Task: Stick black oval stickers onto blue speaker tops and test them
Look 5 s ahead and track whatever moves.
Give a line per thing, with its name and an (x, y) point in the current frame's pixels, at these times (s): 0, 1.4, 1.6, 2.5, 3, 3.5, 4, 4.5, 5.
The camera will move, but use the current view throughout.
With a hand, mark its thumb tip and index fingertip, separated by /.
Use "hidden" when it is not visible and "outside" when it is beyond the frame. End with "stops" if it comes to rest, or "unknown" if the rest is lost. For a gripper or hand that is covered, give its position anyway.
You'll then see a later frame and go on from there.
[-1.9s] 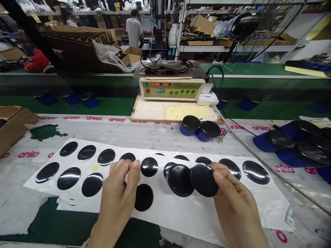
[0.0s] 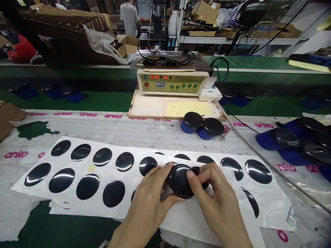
blue speaker with black top: (181, 181) (90, 94) stops
blue speaker with black top: (211, 129) (243, 131) (186, 161) (163, 171) (164, 173) (165, 176) (160, 179) stops
black oval sticker: (182, 180) (88, 90) stops
black oval sticker: (200, 171) (200, 171) (200, 171) (201, 171) (210, 162) (210, 185) (165, 179) (160, 178) (160, 178)
left hand: (177, 192)/(173, 164) (231, 146)/(254, 130) (192, 169)/(194, 150) (156, 186)/(163, 169) (159, 185)/(165, 171) (167, 188)/(159, 160) (169, 192)/(158, 161) stops
right hand: (192, 172)/(201, 188) (197, 189)/(191, 178) (198, 188)/(191, 177) (211, 174)/(202, 181) (223, 185)/(215, 193) (223, 190)/(232, 191) (177, 168)/(183, 179) (173, 166)/(179, 177) (173, 166)/(179, 176)

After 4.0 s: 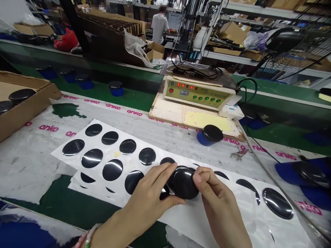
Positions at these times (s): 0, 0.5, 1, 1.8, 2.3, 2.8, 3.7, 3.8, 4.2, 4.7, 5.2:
blue speaker with black top: (182, 183) (181, 182) (183, 182) (190, 183) (161, 107) (132, 85) stops
blue speaker with black top: (210, 136) (210, 136) (210, 136) (210, 136) (210, 136) (213, 135) (172, 151) (172, 151) (175, 153) (177, 155) (190, 189)
black oval sticker: (186, 183) (183, 181) (184, 181) (193, 183) (162, 103) (133, 80) stops
black oval sticker: (197, 180) (197, 180) (197, 180) (197, 180) (197, 180) (189, 178) (174, 174) (174, 174) (248, 193) (211, 230) (209, 196)
white sheet of black stickers: (173, 198) (173, 198) (173, 198) (173, 198) (173, 198) (173, 198) (182, 193) stops
left hand: (184, 198)/(178, 165) (183, 196)/(178, 165) (181, 198)/(177, 166) (187, 193)/(192, 164) (163, 117)/(165, 104) (214, 144)/(215, 119) (173, 160)/(177, 143) (174, 160)/(177, 143) (167, 163)/(176, 143) (177, 167)/(177, 141) (195, 212)/(194, 159)
right hand: (196, 176)/(199, 188) (192, 173)/(196, 186) (192, 173)/(195, 185) (196, 197)/(192, 186) (202, 190)/(188, 181) (190, 195)/(183, 188) (198, 192)/(187, 191) (200, 192)/(190, 193) (258, 199)/(248, 206) (218, 222)/(217, 229) (219, 184)/(219, 200)

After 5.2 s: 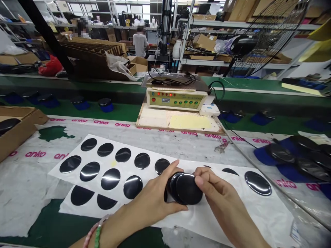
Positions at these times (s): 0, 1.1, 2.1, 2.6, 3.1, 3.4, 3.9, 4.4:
blue speaker with black top: (178, 187) (181, 188) (127, 105) (102, 101) stops
blue speaker with black top: hidden hidden (258, 111) (230, 106) outside outside (321, 193) (311, 191)
blue speaker with black top: hidden hidden (244, 109) (225, 101) outside outside outside outside
blue speaker with black top: hidden hidden (268, 113) (268, 113) (268, 113) (268, 113) (268, 113) (274, 109)
black oval sticker: (189, 189) (183, 188) (120, 119) (101, 97) stops
black test cable with plug: hidden hidden hidden hidden (241, 113) (243, 136) (281, 155) (282, 159)
left hand: (185, 209)/(177, 159) (187, 207)/(180, 162) (136, 95)/(138, 91) unknown
right hand: (197, 177)/(201, 192) (189, 178)/(196, 191) (233, 167)/(226, 151) (225, 109)/(225, 103) (327, 198)/(328, 164) (317, 198)/(321, 168) outside/(325, 134) (296, 166)/(258, 160)

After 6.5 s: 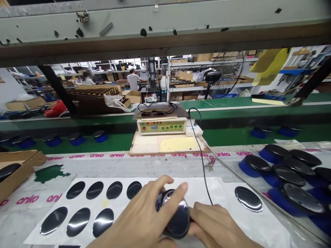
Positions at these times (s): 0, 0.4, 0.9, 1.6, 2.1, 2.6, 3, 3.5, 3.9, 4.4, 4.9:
blue speaker with black top: (295, 200) (295, 200) (295, 200) (295, 200) (295, 200) (295, 200) (295, 200) (295, 200) (295, 200) (303, 202) (196, 162)
blue speaker with black top: (173, 214) (142, 156) stops
blue speaker with black top: (254, 166) (254, 166) (261, 166) (172, 210) (162, 208) (179, 196) (189, 208) (180, 200) (159, 159) (156, 157) (156, 157)
black test cable with plug: (191, 215) (193, 197) (194, 212) (188, 210) (185, 219) (198, 215) (205, 225) (202, 215) (201, 208) (211, 186) (220, 168)
left hand: (181, 236)/(190, 193) (148, 161)/(150, 146) (287, 185)/(274, 158) (156, 184)/(171, 174) outside/(152, 181) (180, 232)/(196, 225) (185, 228)/(193, 240) (183, 216)/(189, 185) (165, 165)/(164, 153) outside/(304, 182) (204, 153)/(202, 147)
right hand: (192, 221)/(189, 230) (196, 201)/(192, 201) (191, 215)/(188, 209) (189, 213)/(200, 228) (188, 218)/(206, 242) (192, 219)/(183, 217) (199, 223)/(190, 228) (195, 218)/(195, 221) (202, 210)/(201, 212) (188, 224)/(183, 210) (224, 173)/(213, 178)

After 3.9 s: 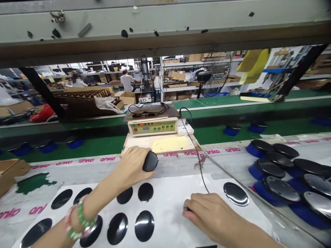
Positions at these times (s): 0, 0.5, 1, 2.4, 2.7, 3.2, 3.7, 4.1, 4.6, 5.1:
blue speaker with black top: (276, 191) (283, 193) (183, 162) (182, 197) (181, 200) (164, 158) stops
blue speaker with black top: (266, 170) (266, 170) (266, 170) (266, 170) (266, 170) (266, 170) (265, 167) (186, 170) (174, 177) (179, 192)
black test cable with plug: (186, 208) (196, 186) (205, 166) (200, 211) (200, 210) (184, 205) (183, 214) (222, 179) (197, 185) (200, 205)
left hand: (154, 167)/(153, 154) (315, 228)/(282, 175) (186, 153)/(187, 147) (178, 212)/(201, 218) (179, 212)/(195, 192) (172, 157)/(170, 149) (287, 182)/(272, 157) (191, 160)/(196, 152) (192, 194)/(176, 154) (199, 221)/(202, 194)
right hand: (188, 210)/(188, 212) (177, 225)/(173, 211) (209, 171)/(199, 177) (195, 212)/(193, 220) (197, 211)/(196, 222) (182, 210)/(183, 207) (186, 219)/(185, 210) (229, 187)/(217, 186) (204, 192)/(201, 200) (195, 202)/(187, 204)

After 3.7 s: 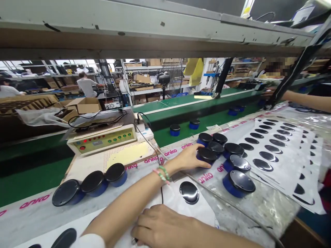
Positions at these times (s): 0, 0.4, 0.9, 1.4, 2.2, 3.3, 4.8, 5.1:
blue speaker with black top: (206, 157) (121, 194) (100, 212) (104, 232) (112, 243) (136, 170) stops
blue speaker with black top: (175, 130) (175, 130) (175, 130) (175, 130) (175, 130) (169, 131) (127, 219) (120, 217)
black test cable with plug: (136, 240) (144, 200) (120, 218) (132, 237) (133, 246) (149, 208) (139, 235) (140, 228)
left hand: (217, 168)/(209, 148) (110, 188)/(132, 169) (102, 241)/(102, 181) outside/(113, 236) outside/(117, 230) (174, 128)/(171, 124) outside outside
right hand: (139, 245)/(139, 233) (148, 209)/(140, 212) (124, 226)/(122, 238) (129, 234)/(117, 242) outside (153, 209)/(151, 206) (134, 230)/(124, 242) (137, 228)/(126, 238)

